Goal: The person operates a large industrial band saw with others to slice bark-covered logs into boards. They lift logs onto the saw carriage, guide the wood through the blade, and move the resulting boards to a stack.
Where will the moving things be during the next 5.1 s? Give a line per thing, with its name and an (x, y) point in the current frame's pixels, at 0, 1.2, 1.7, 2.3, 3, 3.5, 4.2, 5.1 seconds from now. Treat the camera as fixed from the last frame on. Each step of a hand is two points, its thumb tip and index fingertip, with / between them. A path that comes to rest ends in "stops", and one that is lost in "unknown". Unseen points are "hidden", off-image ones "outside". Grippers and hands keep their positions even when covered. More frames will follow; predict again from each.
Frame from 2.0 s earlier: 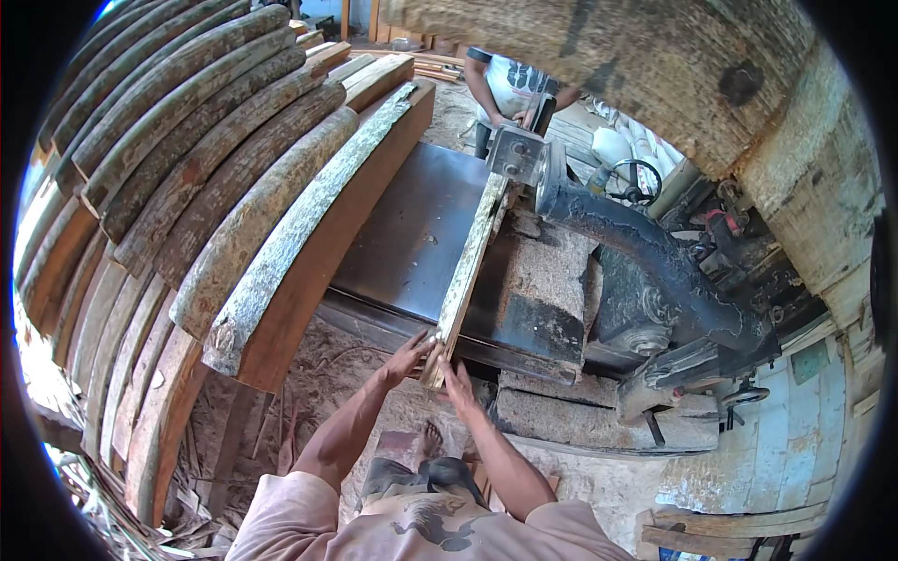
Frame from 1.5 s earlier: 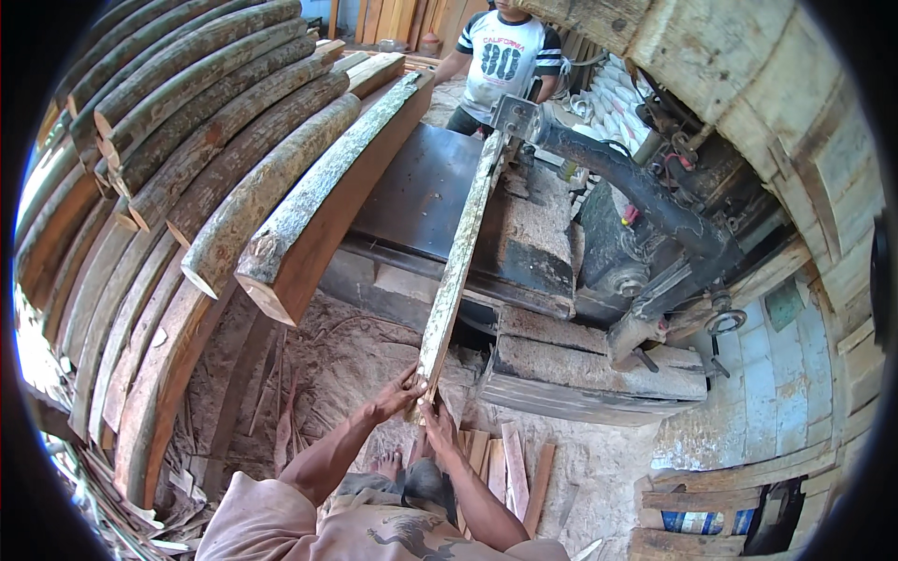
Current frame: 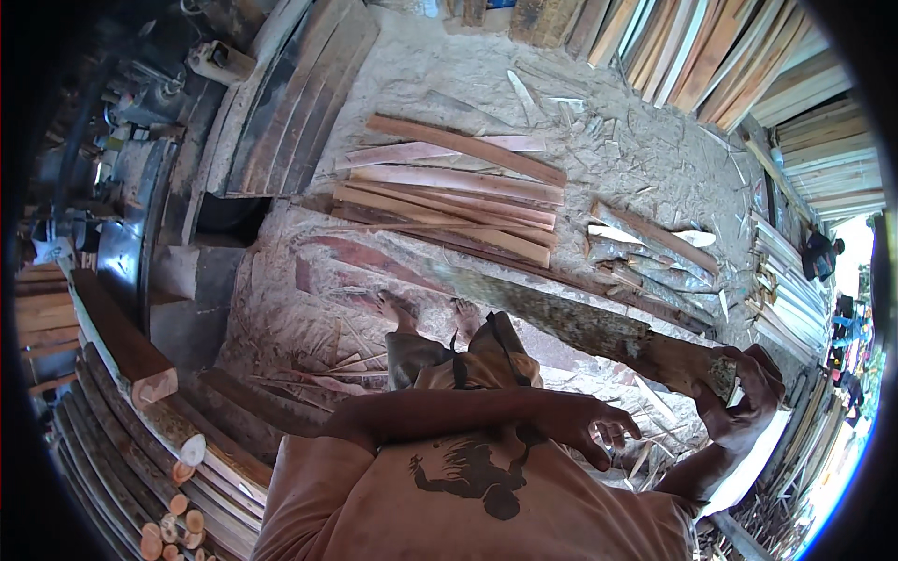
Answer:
left hand: (603, 466)/(632, 437) (277, 320)/(286, 326) (254, 299)/(259, 302) (282, 326)/(290, 328) (365, 369)/(373, 367) (355, 346)/(367, 341) (261, 347)/(265, 346) (155, 287)/(173, 275)
right hand: (703, 382)/(725, 347) (218, 226)/(219, 218) (138, 213)/(134, 206) (265, 186)/(279, 190) (379, 244)/(390, 252) (385, 195)/(394, 199) (294, 239)/(302, 240) (158, 233)/(162, 217)

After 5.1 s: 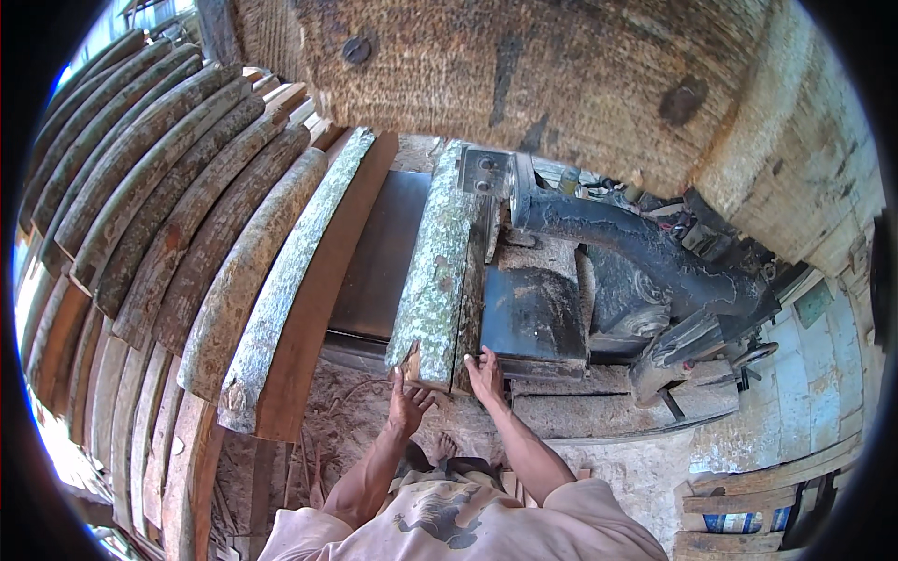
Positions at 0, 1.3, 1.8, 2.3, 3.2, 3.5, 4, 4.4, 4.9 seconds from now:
lichen-covered log: (436, 266) outside (464, 381) (472, 331) (485, 250) (485, 250) (468, 286) (464, 381) (447, 520)
dark narrow bark slab: (473, 288) (445, 507) (478, 479) outside hidden hidden hidden hidden hidden
left hand: (394, 374)/(410, 378) outside (387, 427)/(401, 413) outside (367, 540)/(365, 536) (384, 495)/(379, 491) (419, 376)/(420, 378) (411, 475)/(415, 467) outside
right hand: (465, 359)/(484, 349) outside outside unknown

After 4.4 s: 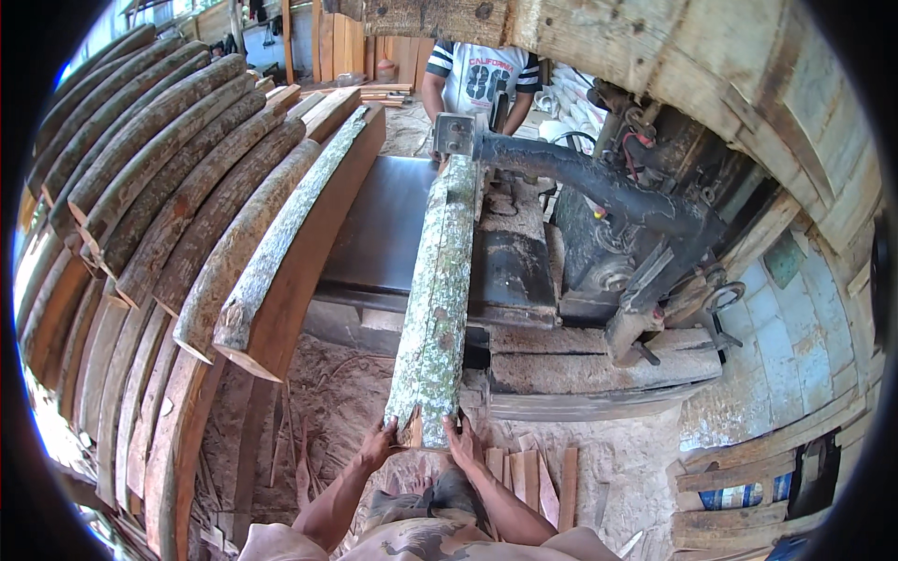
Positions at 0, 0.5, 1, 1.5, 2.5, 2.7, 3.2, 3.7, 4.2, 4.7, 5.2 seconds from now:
lichen-covered log: (439, 295) (424, 439) (408, 518) (438, 198) (438, 198) (438, 198) (438, 198) (438, 198) (427, 224) (401, 319) (385, 520)
lichen-speckled bark slab: hidden hidden (377, 512) (354, 469) hidden hidden hidden hidden hidden hidden hidden
narrow sawn board: hidden hidden hidden hidden hidden hidden hidden hidden (445, 251) (434, 303) (423, 410)
left hand: (394, 422)/(399, 416) (381, 533)/(386, 522) outside outside outside outside (346, 492)/(339, 478) (342, 471)/(342, 473) (412, 326)/(406, 319) (407, 434)/(401, 413) (394, 541)/(386, 514)
right hand: (447, 421)/(464, 418) (433, 544)/(450, 526) outside (366, 436)/(391, 433) outside outside (427, 544)/(434, 538) (460, 456)/(463, 457) (440, 327)/(444, 330) (426, 441)/(425, 430) (414, 550)/(415, 528)

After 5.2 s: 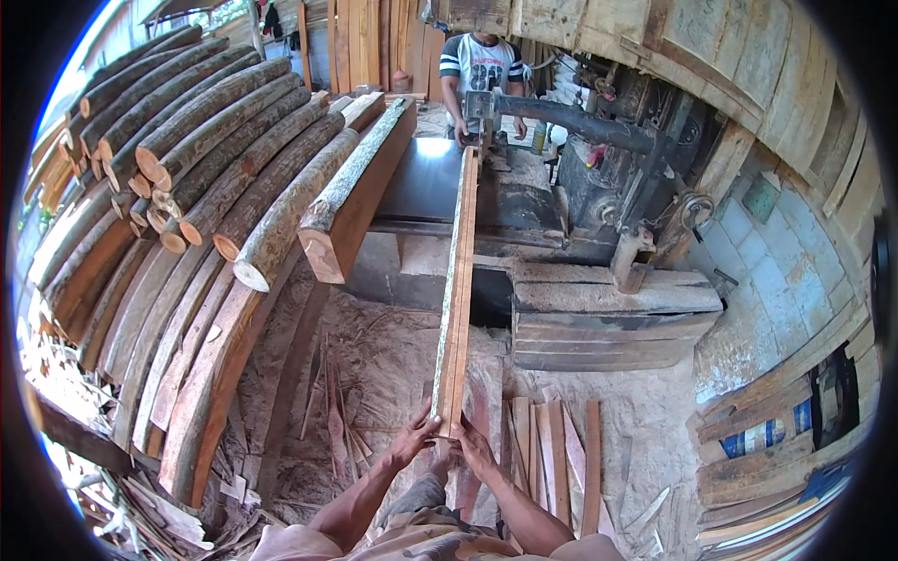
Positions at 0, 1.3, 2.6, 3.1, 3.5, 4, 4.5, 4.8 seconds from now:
lichen-covered log: (455, 280) hidden (465, 155) (463, 179) (461, 236) (469, 405) outside outside
narrow sawn board: (466, 283) (581, 484) hidden hidden hidden hidden hidden hidden
narrow sawn board: hidden hidden hidden hidden (468, 246) (487, 372) (597, 531) (597, 531)
left hand: (438, 421)/(429, 403) (445, 468)/(445, 463) (461, 246)/(455, 247) (458, 312)/(453, 305) (450, 376)/(445, 365) (457, 501)/(456, 471) outside outside
right hand: (458, 427)/(456, 417) outside (471, 247)/(475, 255) (467, 309)/(469, 308) (461, 373)/(465, 363) (486, 505)/(509, 487) outside unknown

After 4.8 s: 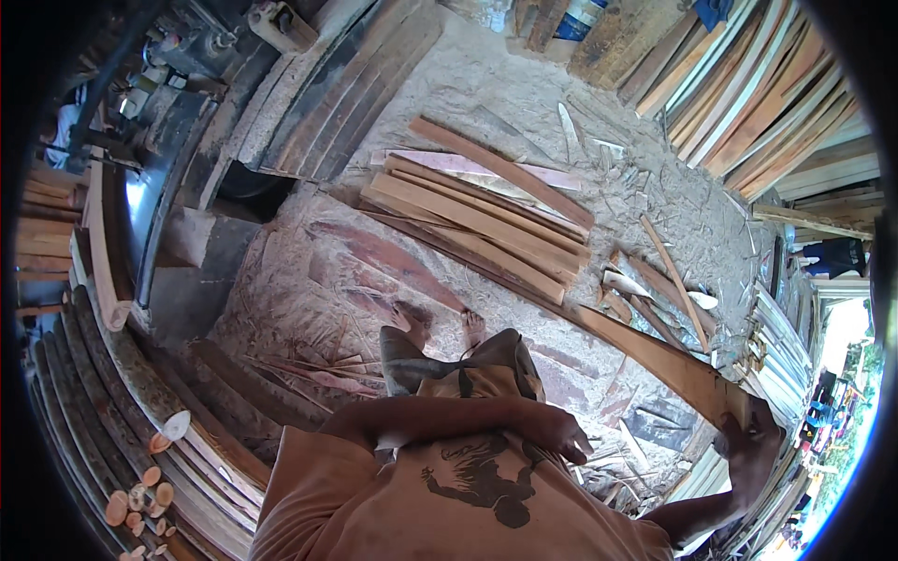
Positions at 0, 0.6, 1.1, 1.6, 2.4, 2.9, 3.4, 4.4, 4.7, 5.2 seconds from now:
thick reddish timber with bark edge: (109, 238) (109, 238) (109, 238) (109, 238) (109, 238) (109, 238) (119, 203) (172, 274) (193, 280) (142, 210)
long stick brush with blue tip: (301, 21) (301, 21) (322, 24) (236, 109) (302, 60) (301, 20) stops
wide reddish sawn board: hidden hidden hidden hidden hidden (148, 169) (150, 175) (197, 230) (254, 226) (270, 200)
left hand: (581, 464)/(580, 457) (300, 285)/(307, 282) (294, 305)/(302, 309) (288, 292)/(296, 294) (286, 327)/(292, 327) (175, 248)/(192, 246) (194, 252)/(213, 250) (287, 329)/(299, 319) (337, 347)/(345, 332) (195, 234)/(208, 230)
right hand: (734, 417)/(746, 399) (313, 150)/(318, 137) (329, 21)/(333, 18) (264, 127)/(264, 110) (306, 95)/(314, 77) (203, 115)/(207, 103) (195, 210)/(206, 207) (306, 299)/(319, 303) (427, 299)/(424, 302) (471, 260)/(479, 259)

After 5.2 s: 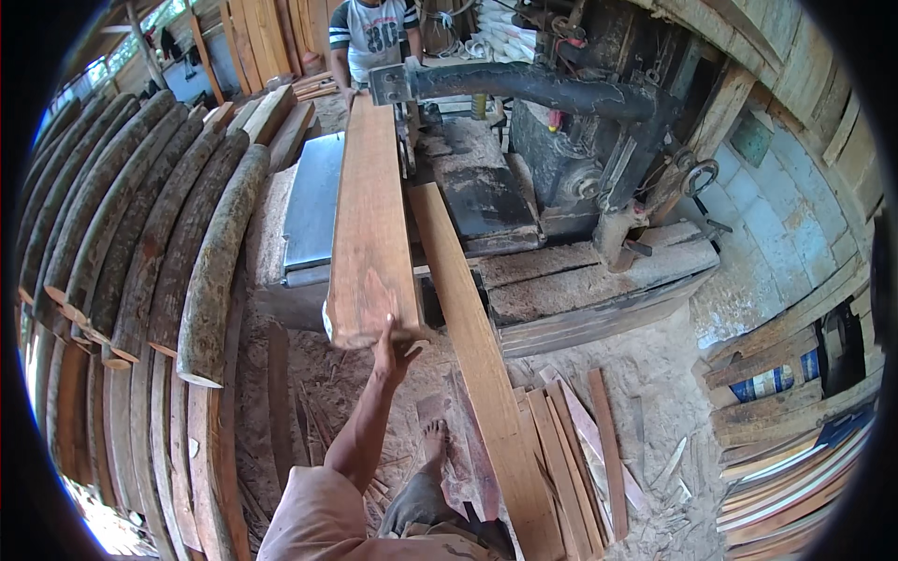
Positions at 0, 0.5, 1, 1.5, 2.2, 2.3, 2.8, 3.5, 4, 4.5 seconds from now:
thick reddish timber with bark edge: (372, 222) (376, 126) (376, 126) (376, 126) (370, 173) (364, 178) (374, 277) (395, 444) (368, 226) (402, 161)
wide reddish sawn board: (480, 365) (582, 463) hidden hidden hidden hidden hidden hidden hidden hidden
wide reddish sawn board: hidden hidden hidden hidden (413, 189) (408, 191) (428, 268) (468, 397) (474, 361) (576, 459)
left hand: (406, 329)/(413, 330) (502, 486)/(506, 473) (383, 474)/(375, 467) (383, 406)/(379, 409) (354, 282)/(344, 282) (354, 308)/(346, 303) (377, 420)/(369, 420) (421, 536)/(434, 524) (373, 333)/(382, 330) (534, 457)/(525, 442)
right hand: (567, 543)/(569, 541) outside (523, 464)/(523, 458) (486, 380)/(484, 381) (426, 264)/(435, 269) (429, 288)/(434, 286) (453, 404)/(453, 391) (515, 548)/(508, 535) (552, 534)/(550, 539) outside

